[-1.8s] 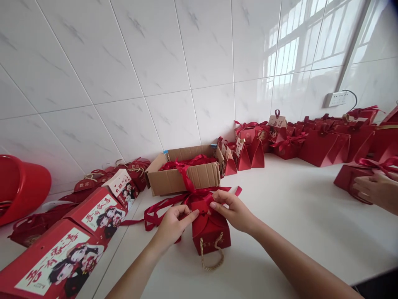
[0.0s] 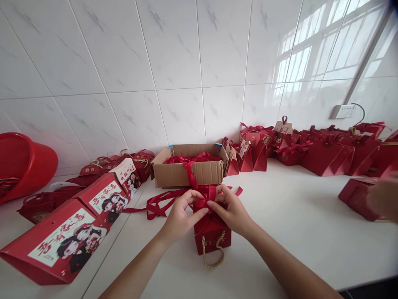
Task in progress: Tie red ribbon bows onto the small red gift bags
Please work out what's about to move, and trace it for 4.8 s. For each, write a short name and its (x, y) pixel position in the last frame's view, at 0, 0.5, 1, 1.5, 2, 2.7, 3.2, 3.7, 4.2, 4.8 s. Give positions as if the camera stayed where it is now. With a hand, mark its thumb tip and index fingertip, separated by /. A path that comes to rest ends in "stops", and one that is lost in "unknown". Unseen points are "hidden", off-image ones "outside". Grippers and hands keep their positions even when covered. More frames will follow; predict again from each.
red gift box with ribbon and rope handle: (212, 228) (213, 228) (210, 233) (208, 233) (206, 236) (214, 241) (212, 242) (213, 244) stops
left hand: (207, 206)/(203, 201) (204, 206)/(203, 208) (199, 208)/(202, 211) (202, 215)/(202, 214) (200, 212)/(201, 215) (206, 213)/(207, 218) (201, 207)/(205, 211) (201, 206)/(204, 212) (203, 213)/(202, 227) (204, 227)/(205, 229)
right hand: (208, 200)/(215, 199) (207, 208)/(202, 205) (205, 213)/(206, 219) (204, 211)/(204, 214) (209, 206)/(208, 213) (213, 207)/(211, 205) (222, 222)/(205, 229) (223, 223)/(203, 237) stops

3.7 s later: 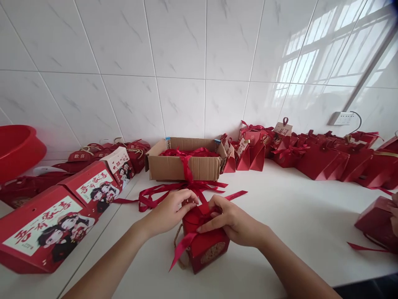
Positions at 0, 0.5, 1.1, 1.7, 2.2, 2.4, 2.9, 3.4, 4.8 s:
left hand: (195, 202)/(198, 208) (198, 209)/(196, 224) (198, 223)/(199, 226) (197, 208)/(192, 218) (204, 210)/(195, 219) (205, 211)/(197, 217) (201, 212)/(204, 207) (200, 222)/(205, 202) (206, 208)/(203, 211)
right hand: (217, 220)/(196, 234) (218, 218)/(197, 233) (216, 218)/(198, 235) (216, 216)/(197, 229) (217, 215)/(198, 229) (216, 214)/(198, 229) (217, 211)/(199, 228) (218, 212)/(202, 228) (217, 214)/(203, 231)

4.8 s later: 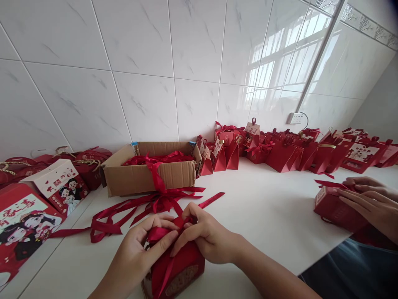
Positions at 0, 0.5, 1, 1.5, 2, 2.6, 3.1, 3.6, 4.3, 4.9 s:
red gift box with ribbon and rope handle: (177, 264) (175, 267) (173, 271) (170, 274) (171, 274) (170, 279) (170, 273) (174, 257) (174, 260) (252, 196)
left hand: (176, 228)/(174, 231) (178, 231)/(174, 235) (178, 236)/(173, 238) (177, 232)/(173, 235) (181, 236)/(175, 245) (180, 244)/(162, 257) (174, 236)/(167, 242) (170, 226)/(154, 244) (170, 228)/(154, 243) (164, 219)/(157, 212)
right hand: (190, 232)/(172, 259) (190, 227)/(180, 248) (192, 214)/(200, 214) (189, 217)/(197, 218) (188, 214)/(202, 216) (189, 214)/(203, 217) (183, 222)/(185, 217) outside/(165, 221) outside/(166, 224) (256, 199)/(254, 177)

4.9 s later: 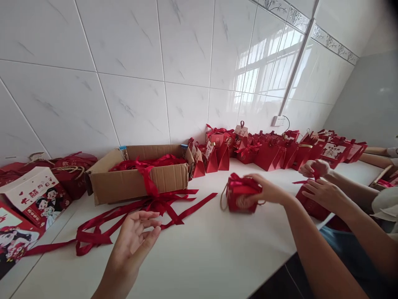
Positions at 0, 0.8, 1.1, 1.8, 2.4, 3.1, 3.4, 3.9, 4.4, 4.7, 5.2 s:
red gift box with ribbon and rope handle: (243, 195) (240, 161) stops
short dark red handle strap: hidden hidden hidden hidden hidden (151, 169) (156, 176) (136, 214) (155, 224) (145, 253) (195, 207)
left hand: (159, 223)/(151, 217) (170, 232)/(165, 228) (171, 241)/(170, 238) (174, 248)/(175, 243) (129, 174)/(130, 173) (146, 172)/(147, 174) (152, 179)/(152, 181) (141, 178)/(141, 189) (149, 188)/(149, 195) (150, 201)/(145, 212) unknown
right hand: (247, 198)/(244, 177) (213, 181)/(211, 174) (172, 174)/(168, 162) (180, 206)/(168, 209) (181, 204)/(169, 209) (156, 178)/(156, 170) (157, 182)/(158, 173) (155, 184)/(160, 181) (151, 199)/(153, 193) (148, 220)/(147, 215) (192, 174)/(194, 168)

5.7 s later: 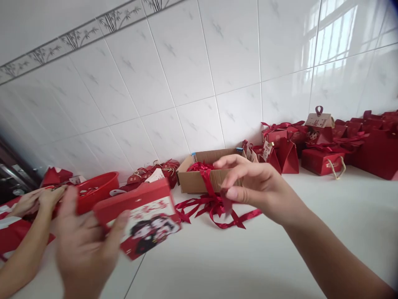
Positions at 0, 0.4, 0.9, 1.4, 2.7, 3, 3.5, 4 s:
short dark red handle strap: (226, 202) (230, 186) (218, 182) (228, 176) (177, 178) (201, 214) (209, 193) (196, 190)
red gift bag with wedding couple print: (142, 219) (218, 180) (217, 182) (226, 178) (220, 189) (224, 195) (228, 190) (225, 187)
left hand: (135, 208)/(72, 189) (209, 162)/(202, 155) (207, 167)/(208, 169) (231, 177)/(211, 154) (160, 168)/(154, 170) (211, 182)/(210, 176) (210, 183)/(217, 173) (207, 186)/(217, 177)
right hand: (226, 192)/(227, 191) (230, 177)/(231, 176) (221, 172)/(219, 171) (229, 162)/(243, 165) (221, 195)/(231, 190) (220, 207)/(230, 202) (223, 200)/(230, 198) (224, 196)/(231, 193)

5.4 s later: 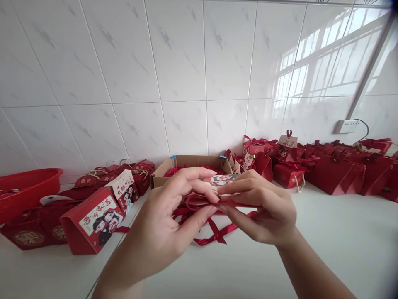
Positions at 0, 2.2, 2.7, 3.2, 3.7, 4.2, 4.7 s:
cardboard box of red ribbons: (190, 168) (190, 168) (190, 168) (190, 168) (196, 180) (196, 181) (192, 185)
red gift bag with wedding couple print: (224, 193) (304, 187) (304, 187) (304, 187) (304, 187) (304, 187) hidden
red gift bag with wedding couple print: (95, 221) (95, 221) (101, 220) (136, 223) (219, 245) (216, 255) (216, 255)
left hand: (210, 207)/(215, 180) (211, 240)/(208, 196) (100, 205)/(83, 203) (126, 199)/(103, 173) (210, 223)/(199, 204) (188, 203)/(184, 194) (185, 219)/(189, 215)

